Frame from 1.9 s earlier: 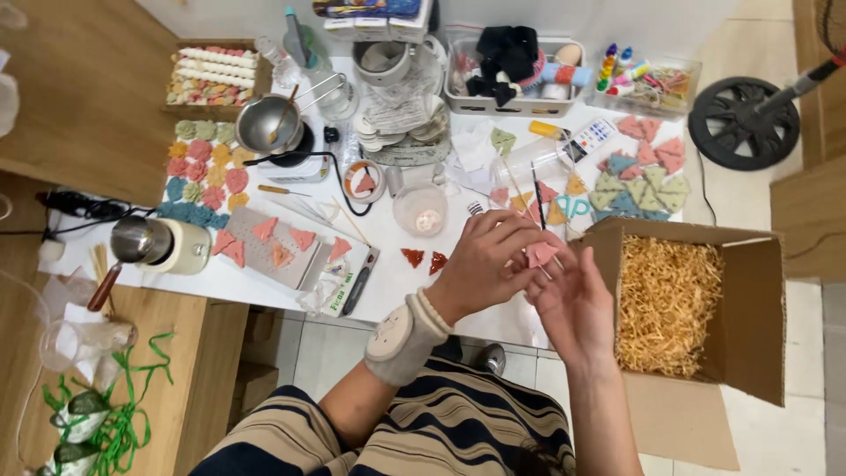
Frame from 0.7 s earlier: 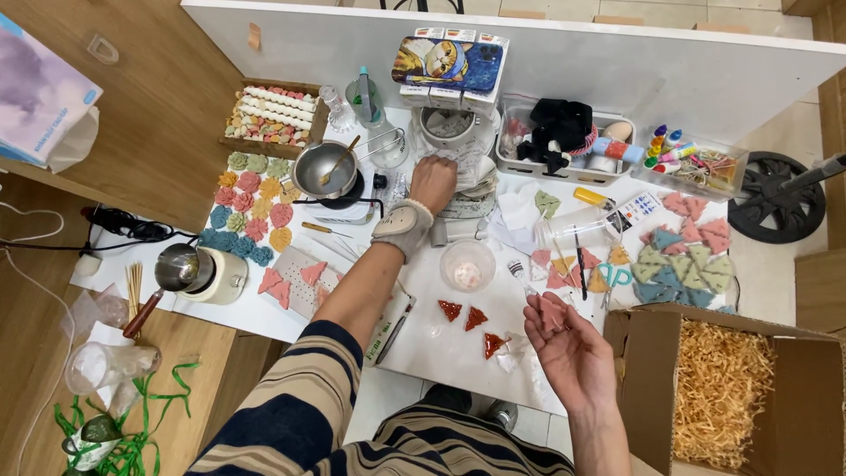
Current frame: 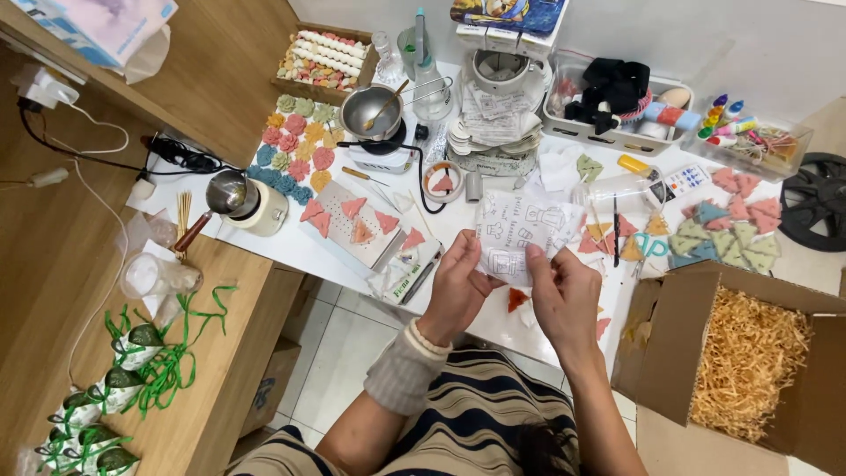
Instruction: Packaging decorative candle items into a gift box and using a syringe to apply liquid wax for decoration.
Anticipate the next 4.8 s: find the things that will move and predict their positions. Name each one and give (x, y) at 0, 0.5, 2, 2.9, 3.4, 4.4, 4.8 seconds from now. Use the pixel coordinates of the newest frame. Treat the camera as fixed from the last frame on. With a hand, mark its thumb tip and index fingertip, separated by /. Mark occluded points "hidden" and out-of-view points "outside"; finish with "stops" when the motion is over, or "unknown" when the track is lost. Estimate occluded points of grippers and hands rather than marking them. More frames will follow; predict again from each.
pink triangular wax candle: hidden hidden hidden (589, 284) (581, 274) (563, 321) (558, 316)
translucent printed sachet: (524, 234) (506, 260) (545, 269) (528, 277) (519, 266) (549, 291) (553, 296)
left hand: (472, 237)/(488, 240) (464, 263)/(483, 266) (488, 269)/(506, 241) (497, 279)/(506, 258) (496, 271)/(507, 255) (515, 287)/(518, 241) (522, 281)/(523, 273)
right hand: (530, 248)/(535, 274) (531, 280)/(535, 266) (571, 299)/(569, 292) (592, 290)/(578, 256) (593, 281)/(602, 265) (589, 292)/(592, 283) (590, 292)/(591, 267)

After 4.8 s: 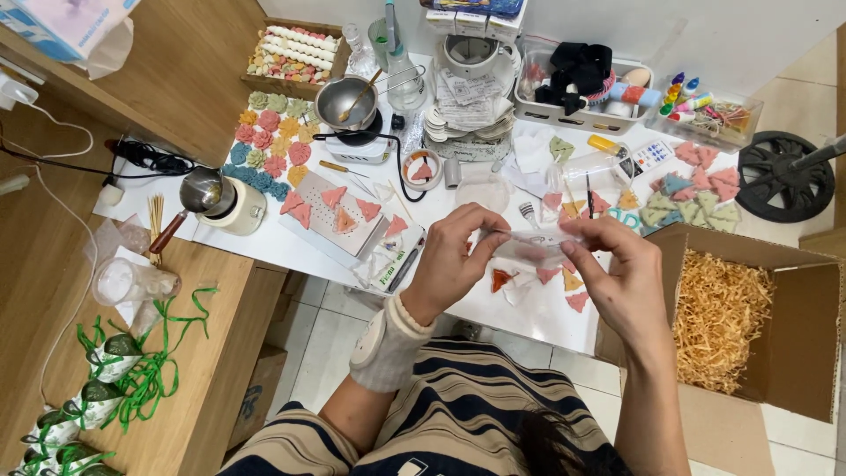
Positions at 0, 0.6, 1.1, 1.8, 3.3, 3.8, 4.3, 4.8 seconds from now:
pink triangular wax candle: (540, 269) (532, 262) hidden hidden (540, 279) (556, 190) (506, 170) (557, 145)
translucent printed sachet: (534, 249) (533, 240) (513, 269) (518, 248) (558, 285) (571, 197) (520, 173) (564, 153)
green and white folding gift box: hidden hidden hidden hidden hidden hidden (473, 85) (520, 81)
left hand: (505, 235)/(505, 227) (500, 254)/(514, 207) (505, 269)/(512, 248) (495, 236)/(514, 192) (507, 183)/(505, 169) (497, 108)/(495, 88) (500, 91)/(490, 95) (513, 133)/(507, 124)
right hand: (569, 244)/(570, 219) (565, 242)/(564, 216) (501, 279)/(501, 256) (526, 255)/(516, 255) (561, 284)/(551, 277) (576, 201)/(569, 191) (522, 171)/(518, 167) (577, 151)/(561, 135)

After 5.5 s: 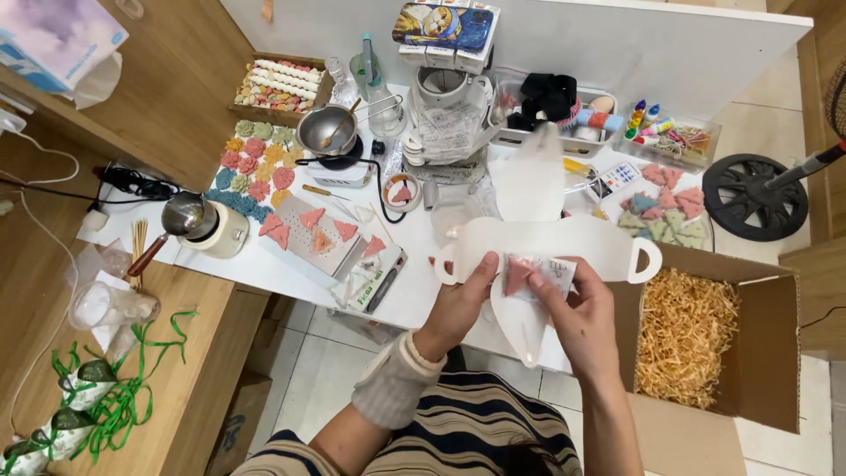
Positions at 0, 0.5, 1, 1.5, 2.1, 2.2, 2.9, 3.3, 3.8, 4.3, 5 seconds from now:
pink triangular wax candle: (520, 274) (517, 319) hidden hidden hidden hidden hidden hidden hidden (533, 359) (571, 337)
translucent printed sachet: (538, 276) (537, 324) hidden hidden hidden hidden hidden hidden hidden (532, 347) (541, 273)
green and white folding gift box: (539, 249) (538, 317) (537, 337) (544, 365) (550, 389) (548, 385) (541, 350) (557, 350) (589, 351) (520, 354) (534, 282)
left hand: (496, 260)/(509, 247) (523, 324)/(515, 295) (538, 353)/(499, 280) (549, 344)/(543, 310) (534, 355)/(536, 330) (540, 364)/(545, 343) (537, 349)/(540, 336) (555, 366)/(565, 346) (562, 391)/(566, 377) (488, 408)/(496, 302) (528, 304)/(547, 237)
right hand: (533, 279)/(529, 269) (593, 350)/(698, 323) (546, 354)/(560, 324) (568, 360)/(565, 336) (563, 360)/(552, 338) (557, 361)/(548, 341) (585, 352)/(564, 306) (571, 344)/(567, 337) (617, 331)/(610, 324) (571, 298)/(565, 295) (711, 326)/(705, 314)

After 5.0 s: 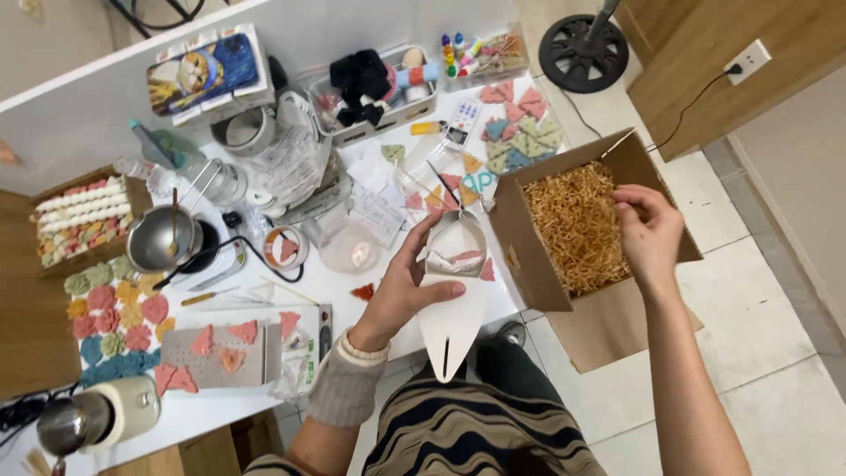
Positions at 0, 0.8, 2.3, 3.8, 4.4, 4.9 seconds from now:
pink triangular wax candle: (515, 304) (537, 257) hidden hidden hidden hidden
translucent printed sachet: (456, 259) (531, 265) (631, 213) hidden hidden hidden
green and white folding gift box: (455, 271) (538, 277) (635, 229) (638, 219) (646, 221) (647, 222)
clump of tan shredded paper: hidden (591, 215) (668, 181) (652, 188) (653, 207) (667, 200)
left hand: (461, 298)/(443, 219) (560, 290)/(489, 234) (660, 240)/(595, 177) (661, 231)/(607, 162) (671, 244)/(629, 167) (661, 237)/(611, 166)
right hand: (623, 205)/(613, 197) (609, 211)/(607, 202) (666, 207)/(697, 143) (660, 214)/(649, 208) (659, 204)/(654, 197) (670, 221)/(673, 209)

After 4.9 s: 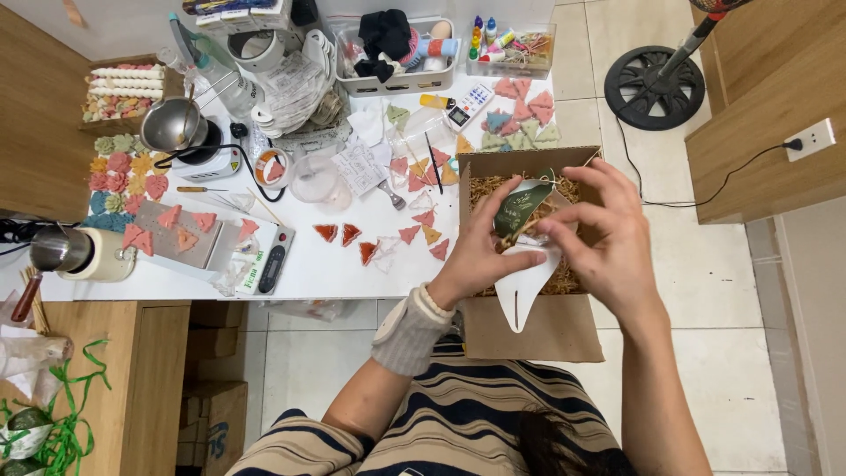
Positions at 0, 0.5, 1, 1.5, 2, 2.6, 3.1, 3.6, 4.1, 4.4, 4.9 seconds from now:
translucent printed sachet: hidden (520, 228) (511, 230) (503, 232) (487, 234) (466, 233) (452, 236) (397, 258) (421, 256) (485, 236) (492, 219)
green and white folding gift box: (526, 235) (514, 231) (512, 233) (500, 233) (489, 242) (467, 245) (453, 250) (398, 275) (421, 272) (483, 250) (505, 229)
clump of tan shredded paper: (542, 218) (521, 206) (515, 209) (509, 212) (495, 212) (462, 216) (446, 217) (390, 242) (417, 236) (482, 214) (487, 205)
small tuft of tan shredded paper: hidden hidden hidden hidden hidden hidden hidden hidden (545, 208) (578, 185) (514, 228)
left hand: (542, 256)/(517, 175) (521, 247)/(496, 173) (528, 261)/(505, 179) (507, 254)/(482, 182) (489, 240)/(474, 199) (468, 241)/(450, 198) (448, 247)/(432, 205) (389, 267)/(377, 231) (417, 263)/(404, 224) (479, 241)/(472, 199) (505, 218)/(494, 176)
right hand: (538, 238)/(545, 228) (561, 230)/(561, 228) (535, 232)/(534, 227) (547, 217)/(534, 193) (495, 222)/(506, 184) (477, 224)/(476, 213) (550, 218)/(526, 205) (509, 286)/(495, 244) (545, 214)/(549, 206) (585, 190)/(584, 179) (530, 242)/(526, 225)

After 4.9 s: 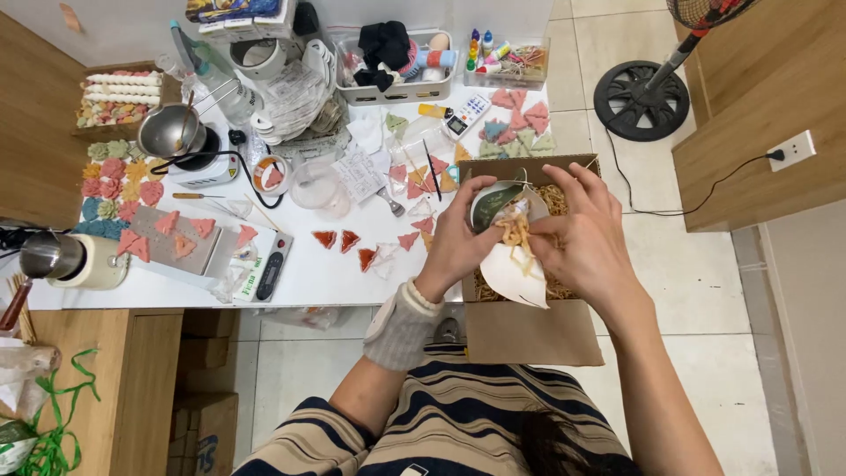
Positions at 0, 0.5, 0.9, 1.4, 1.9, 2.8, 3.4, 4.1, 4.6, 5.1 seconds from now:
translucent printed sachet: (494, 225) (500, 209) (503, 210) (504, 216) (519, 230) hidden hidden hidden hidden hidden
green and white folding gift box: (508, 234) (498, 233) (500, 224) (499, 233) (510, 239) (507, 251) (508, 257) (497, 244) (482, 251) (487, 263)
clump of tan shredded paper: (490, 211) (495, 202) (499, 195) (505, 197) hidden hidden hidden hidden hidden hidden
left hand: (508, 223)/(496, 182) (490, 232)/(481, 183) (485, 226)/(480, 177) (500, 232)/(486, 181) (506, 242)/(502, 190) (512, 254)/(499, 205) (469, 215)/(503, 213) (474, 247)/(492, 220) (461, 235)/(486, 226) (470, 246)/(486, 232)
right hand: (533, 246)/(528, 230) (548, 231)/(543, 194) (554, 262)/(519, 246) (553, 256)/(516, 233) (519, 253)/(538, 163) (521, 255)/(518, 240) (514, 259)/(515, 234) (536, 231)/(543, 187) (485, 254)/(484, 218) (483, 258)/(475, 236)

